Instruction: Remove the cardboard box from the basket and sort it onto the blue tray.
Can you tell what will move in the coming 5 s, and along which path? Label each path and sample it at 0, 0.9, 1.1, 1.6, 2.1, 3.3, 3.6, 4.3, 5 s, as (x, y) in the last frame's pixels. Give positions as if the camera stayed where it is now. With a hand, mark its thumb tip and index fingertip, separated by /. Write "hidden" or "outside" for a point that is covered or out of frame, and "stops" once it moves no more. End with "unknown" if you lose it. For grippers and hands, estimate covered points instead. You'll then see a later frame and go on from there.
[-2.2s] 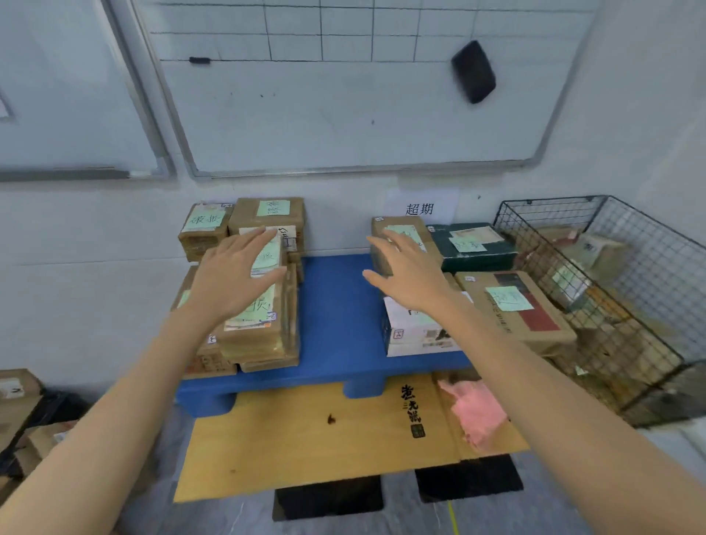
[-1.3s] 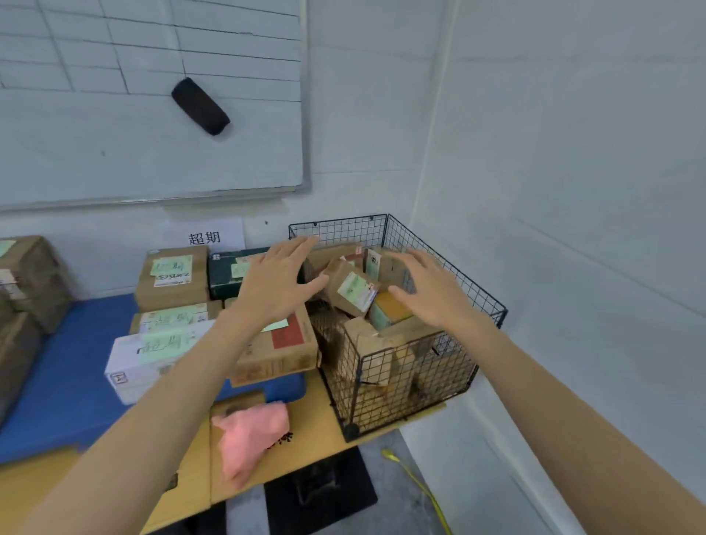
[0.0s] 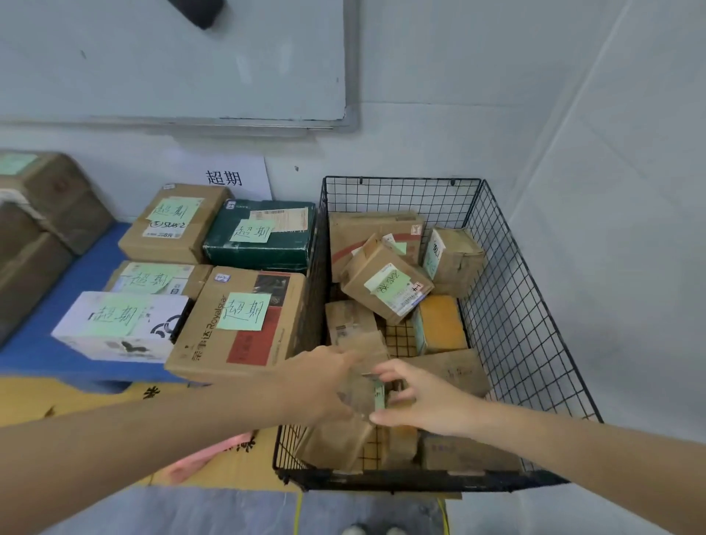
small brown cardboard box with green note: (335, 439) (349, 433) (363, 410) (400, 243) (448, 57) outside outside outside (419, 35)
left hand: (357, 406)/(371, 353) (360, 404)/(356, 377) (368, 381)/(358, 364) (392, 280)/(380, 223) (436, 145)/(396, 42) (443, 7)/outside (437, 29)/outside (396, 70)/outside (374, 123)/(346, 55)
right hand: (368, 416)/(366, 369) (364, 407)/(360, 378) (372, 387)/(364, 365) (416, 262)/(415, 242) (468, 107)/(487, 48) (470, 29)/outside outside (494, 23)/outside (471, 12)/outside

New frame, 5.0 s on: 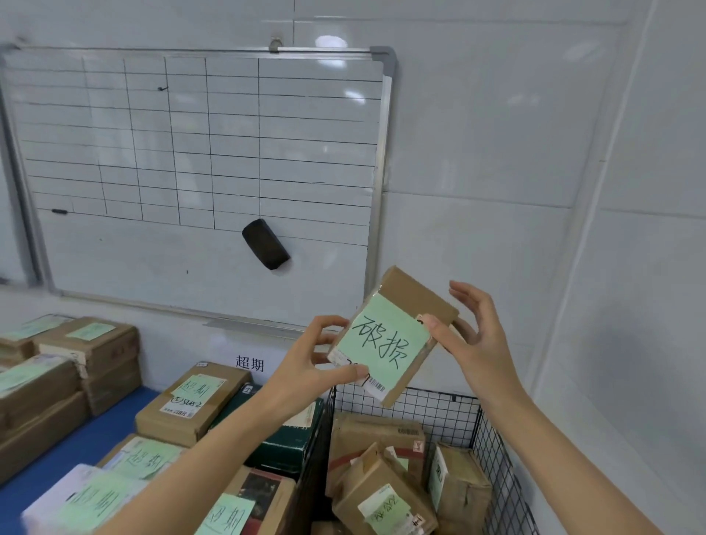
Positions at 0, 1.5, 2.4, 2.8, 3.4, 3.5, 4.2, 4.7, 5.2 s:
small brown cardboard box with green note: (392, 335) outside outside outside outside outside outside outside outside
left hand: (365, 371)/(353, 322) outside outside outside outside outside outside outside outside/(2, 330)
right hand: (427, 321)/(447, 282) outside outside outside outside outside outside/(7, 342) outside/(4, 345) (6, 367)/(46, 343)

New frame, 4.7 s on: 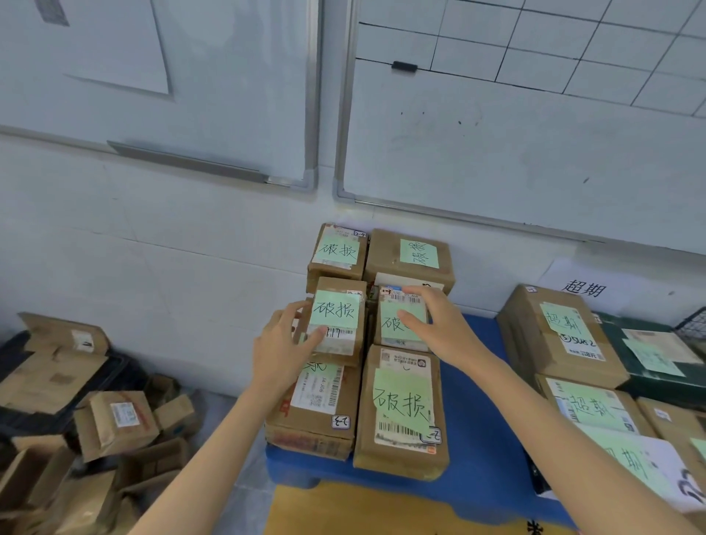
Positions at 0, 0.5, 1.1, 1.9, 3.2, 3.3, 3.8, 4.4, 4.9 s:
left hand: (324, 327)/(308, 303) (423, 311)/(409, 271) outside outside outside outside outside outside outside
right hand: (399, 311)/(401, 287) (483, 329)/(494, 292) outside outside outside outside outside outside outside

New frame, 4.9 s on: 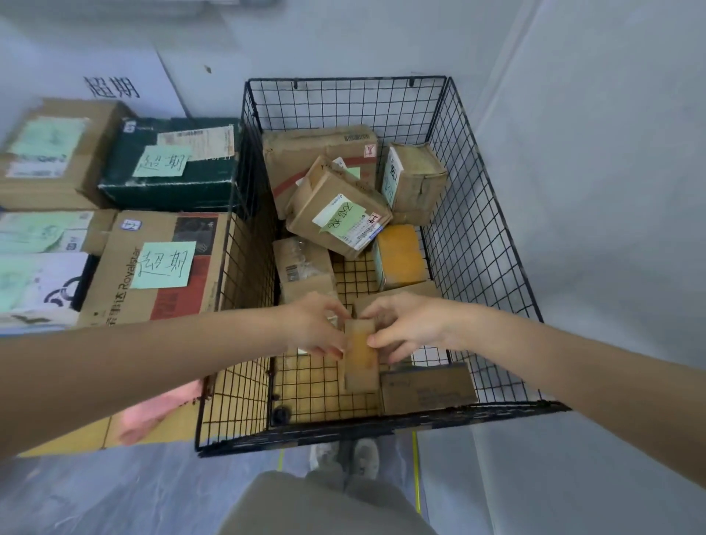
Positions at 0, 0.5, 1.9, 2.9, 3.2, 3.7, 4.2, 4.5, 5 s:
slim cardboard box with orange tape: (360, 355) (354, 213) outside outside (375, 67) (350, 2) (166, 12) outside outside
left hand: (352, 349)/(352, 324) (345, 204)/(351, 170) outside outside (278, 35)/outside (287, 78)/outside (133, 111)/(66, 2) outside unknown
right hand: (367, 346)/(357, 320) (362, 208)/(350, 162) (338, 36)/outside (430, 2)/outside outside outside (201, 69)/outside outside unknown

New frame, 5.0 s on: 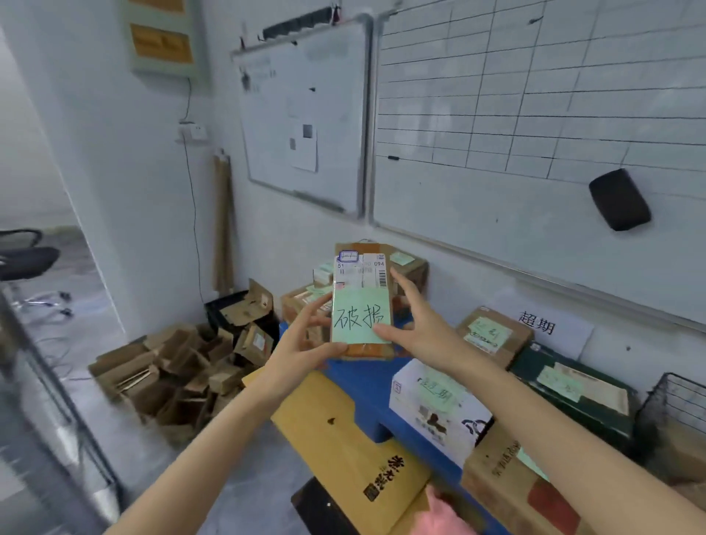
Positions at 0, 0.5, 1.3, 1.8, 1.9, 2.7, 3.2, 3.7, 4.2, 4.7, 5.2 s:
slim cardboard box with orange tape: (362, 301) (247, 283) (277, 285) (297, 297) (299, 296) (300, 297) (291, 290) (291, 290) hidden hidden hidden
left hand: (345, 342)/(334, 291) (230, 308)/(227, 283) (259, 294)/(262, 286) (277, 299)/(282, 297) (280, 295)/(286, 296) (281, 298)/(286, 292) (286, 263)/(298, 254) (357, 295)/(380, 277) (557, 481)/(582, 435) outside outside
right hand: (374, 326)/(390, 268) (257, 304)/(277, 263) (312, 261)/(317, 251) (330, 272)/(332, 264) (331, 273)/(332, 265) (328, 275)/(332, 266) (335, 276)/(350, 260) (421, 324)/(451, 300) outside outside outside

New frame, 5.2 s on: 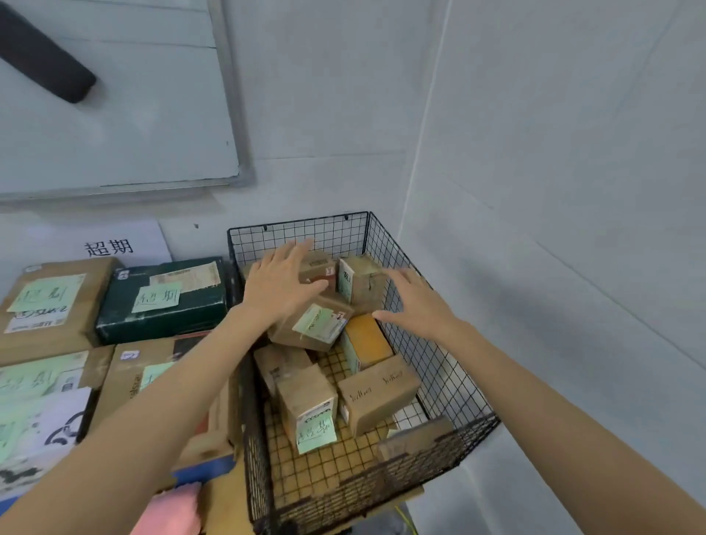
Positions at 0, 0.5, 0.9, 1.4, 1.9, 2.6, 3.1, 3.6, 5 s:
wider cardboard box with green note and 1-4 sticker: (312, 320) (319, 316) (316, 315) (318, 316) (325, 268) (330, 190) (321, 150) (321, 148) outside
left hand: (327, 276)/(310, 235) (328, 308)/(303, 271) (323, 315)/(303, 281) (314, 312)/(300, 280) (319, 265)/(290, 236) (323, 210)/(288, 175) (322, 176)/(269, 160) (312, 187)/(271, 155) outside
right hand: (371, 313)/(382, 267) (345, 315)/(360, 283) (340, 316)/(349, 300) (341, 313)/(346, 296) (352, 249)/(362, 229) (360, 166)/(372, 123) (347, 170)/(375, 126) (330, 178)/(390, 99) outside

